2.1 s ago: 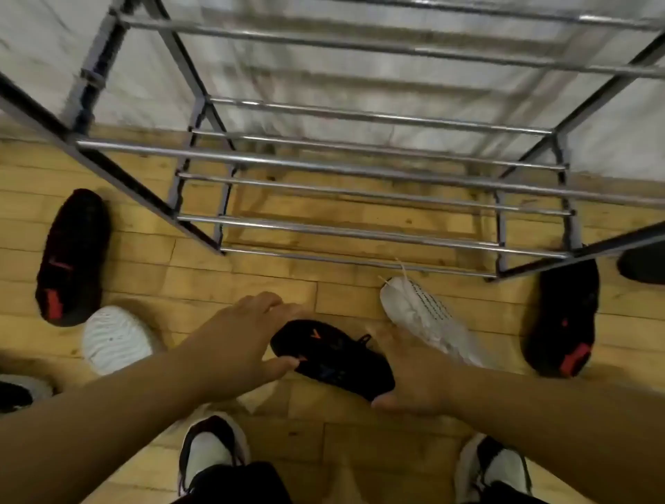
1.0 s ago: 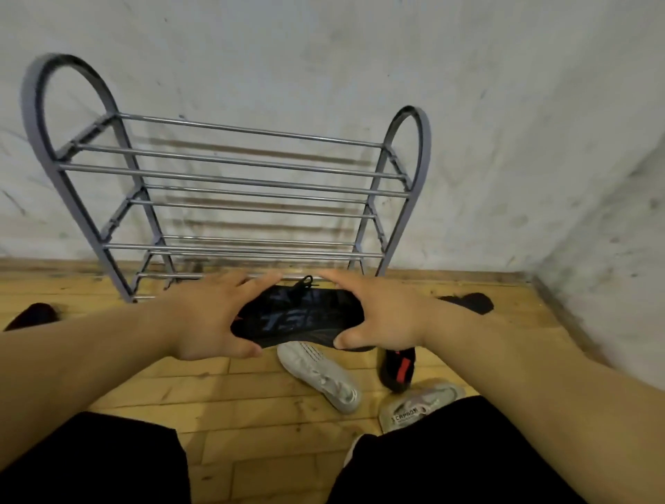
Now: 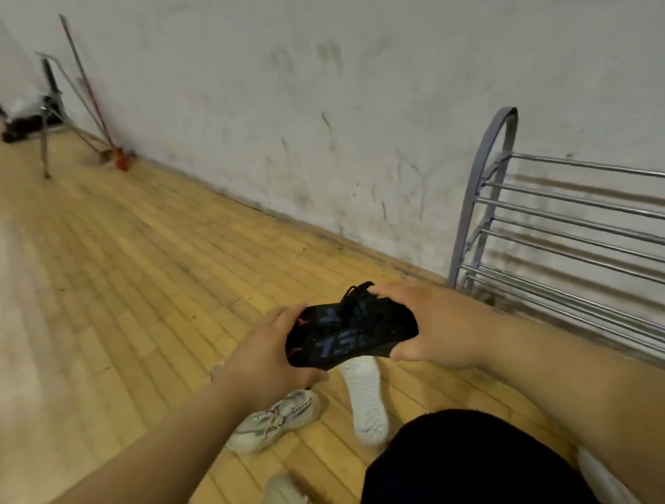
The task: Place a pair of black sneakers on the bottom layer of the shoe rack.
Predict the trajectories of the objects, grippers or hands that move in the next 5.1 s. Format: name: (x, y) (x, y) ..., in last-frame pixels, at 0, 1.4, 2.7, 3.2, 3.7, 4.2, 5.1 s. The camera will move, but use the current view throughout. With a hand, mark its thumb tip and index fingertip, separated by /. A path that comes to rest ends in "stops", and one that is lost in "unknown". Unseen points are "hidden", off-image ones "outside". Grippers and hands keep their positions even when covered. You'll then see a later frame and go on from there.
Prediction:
black sneaker with orange marks: (350, 330) (210, 426) (398, 361) outside outside outside outside
left hand: (330, 376)/(308, 298) (192, 490)/(159, 403) (330, 394)/(313, 336) outside outside outside outside
right hand: (387, 351)/(367, 288) (243, 440)/(217, 367) (406, 371)/(408, 313) outside outside outside outside

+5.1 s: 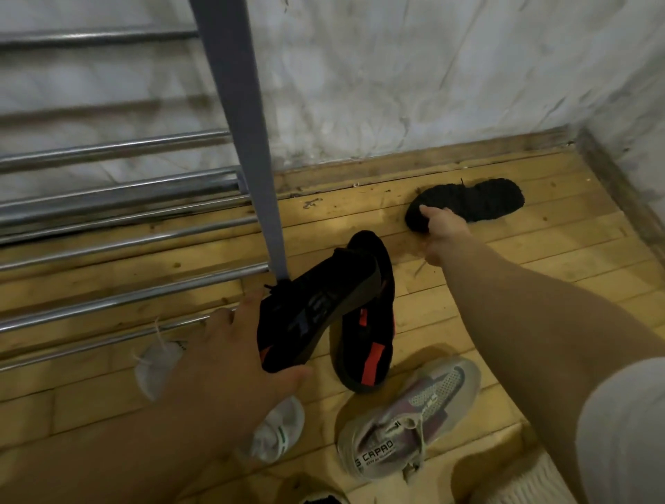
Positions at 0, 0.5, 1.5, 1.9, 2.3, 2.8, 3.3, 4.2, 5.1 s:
black sneaker with orange marks: (312, 308) (325, 301) (355, 375) outside hidden hidden hidden hidden hidden
black sneaker with gray stripes: (464, 204) (479, 215) (448, 258) stops
left hand: (314, 363)/(257, 277) (324, 363)/(271, 278) (335, 478)/(313, 300) unknown
right hand: (418, 206)/(440, 211) (459, 253)/(463, 227) (498, 421)/(534, 364) outside outside outside unknown

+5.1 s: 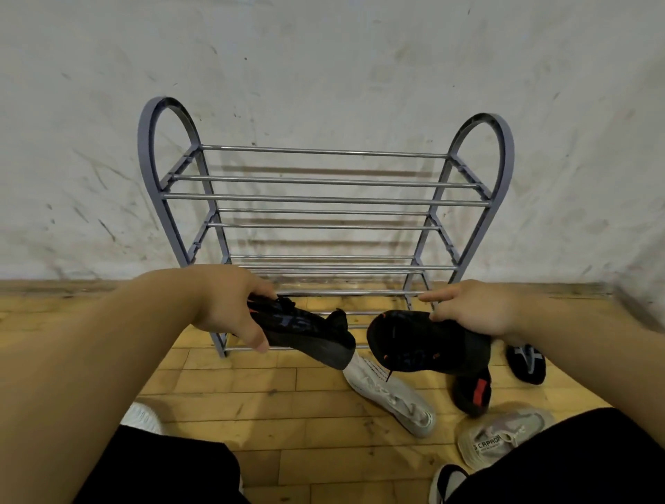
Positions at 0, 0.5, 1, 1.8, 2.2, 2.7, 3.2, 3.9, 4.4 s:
black sneaker with orange marks: (299, 328) (299, 338) (304, 344) (315, 333) (329, 347) (402, 346) (386, 323) (392, 318) (387, 306)
black sneaker with orange marks: (428, 342) (393, 356) (365, 349) (359, 316) (359, 316) (359, 316) (357, 317) (367, 315) (363, 312)
left hand: (271, 348)/(283, 305) (275, 361)/(292, 315) (286, 378)/(301, 334) (297, 365)/(305, 322) (305, 374)/(315, 327) (341, 369)/(350, 325) (352, 343)/(337, 318) (362, 348)/(350, 319) (368, 349)/(349, 320)
right hand: (426, 311)/(409, 294) (401, 340)/(390, 331) (385, 356)/(386, 340) (354, 329)/(352, 329) (356, 355)/(344, 345) (416, 364)/(427, 357) (401, 340)/(411, 333) (389, 342)/(406, 328) (391, 323)/(400, 313)

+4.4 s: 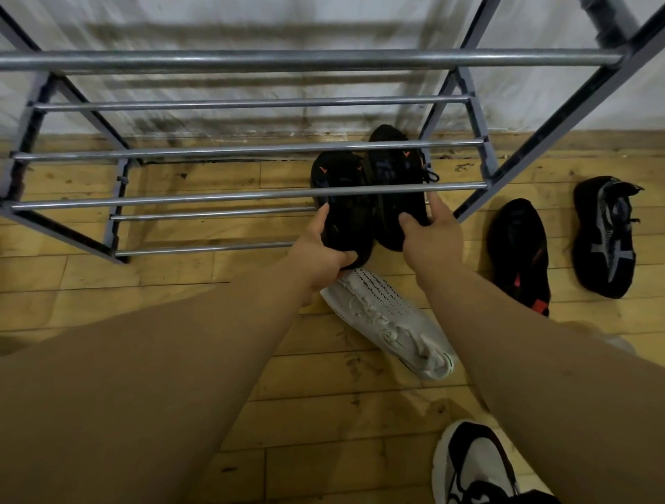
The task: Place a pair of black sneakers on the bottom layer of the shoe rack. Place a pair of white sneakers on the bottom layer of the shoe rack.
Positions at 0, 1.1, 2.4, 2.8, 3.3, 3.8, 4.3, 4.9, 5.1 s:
black sneaker with orange marks: (399, 187) (425, 205) (425, 205) (425, 205) (425, 205) (425, 205) (425, 205) hidden hidden
black sneaker with orange marks: (344, 208) (534, 276) (534, 276) (534, 276) (534, 276) (534, 276) (534, 276) hidden hidden
white knit sneaker with green tab: (388, 323) (374, 318) hidden hidden hidden hidden hidden hidden hidden
left hand: (357, 259)/(326, 206) (356, 301)/(321, 261) unknown
right hand: (402, 211)/(418, 191) (385, 297)/(404, 267) unknown

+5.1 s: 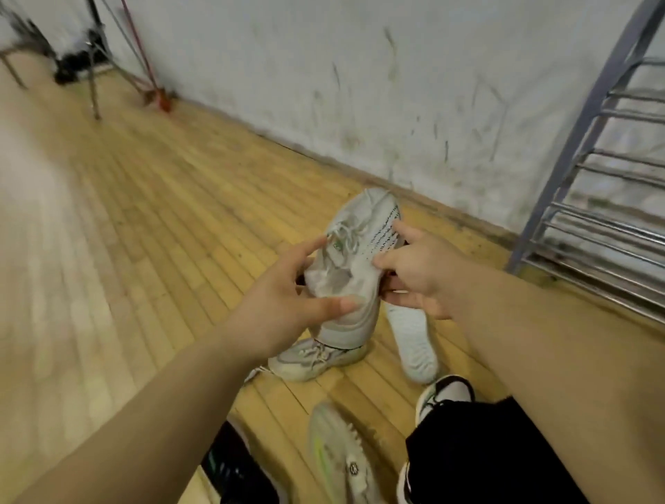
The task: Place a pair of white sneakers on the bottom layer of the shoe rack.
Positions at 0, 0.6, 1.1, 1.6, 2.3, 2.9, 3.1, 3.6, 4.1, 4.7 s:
white knit sneaker with green tab: (353, 268) (370, 280) (356, 290) (342, 301) (334, 302) (337, 306) (338, 300) (352, 233) outside outside
white knit sneaker with green tab: hidden (250, 339) (250, 339) (255, 330) (260, 350) (254, 375) (253, 370) (288, 268) outside hidden
left hand: (361, 308)/(333, 238) (283, 378)/(265, 361) (286, 380)/(265, 359) (287, 346)/(277, 326) (277, 374)/(279, 366) (306, 362)/(296, 347) (301, 359)/(288, 345) (294, 264)/(293, 244) outside outside
right hand: (371, 262)/(383, 219) (386, 269)/(388, 225) (371, 289)/(369, 240) (352, 294)/(348, 251) (342, 292)/(336, 252) (346, 292)/(339, 253) (345, 286)/(341, 245) (368, 221)/(364, 172) outside outside

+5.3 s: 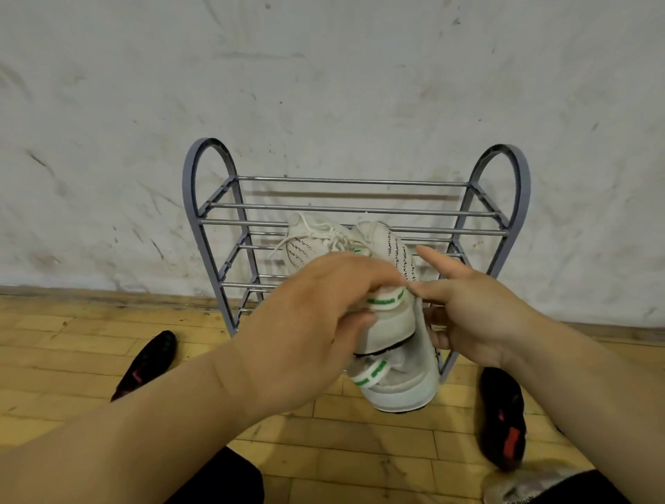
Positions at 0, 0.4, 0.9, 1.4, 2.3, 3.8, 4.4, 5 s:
white knit sneaker with green tab: (400, 317) (382, 300) (372, 302) (367, 325) (305, 423) (313, 372) (302, 346) (298, 327)
white knit sneaker with green tab: (348, 281) (335, 270) (319, 283) (285, 301) (206, 400) (272, 368) (274, 345) (272, 326)
left hand: (364, 310)/(403, 279) (359, 321)/(339, 227) (336, 349)/(329, 256) (279, 381)/(284, 273) (172, 441)/(210, 377) (282, 415)/(269, 373) (273, 372)/(271, 355) (265, 358)/(267, 339)
right hand: (407, 284)/(408, 243) (398, 279)/(399, 232) (394, 282)/(390, 232) (387, 303)/(385, 251) (318, 403)/(305, 371) (297, 420)/(321, 371) (294, 377)/(312, 344) (289, 357)/(307, 332)

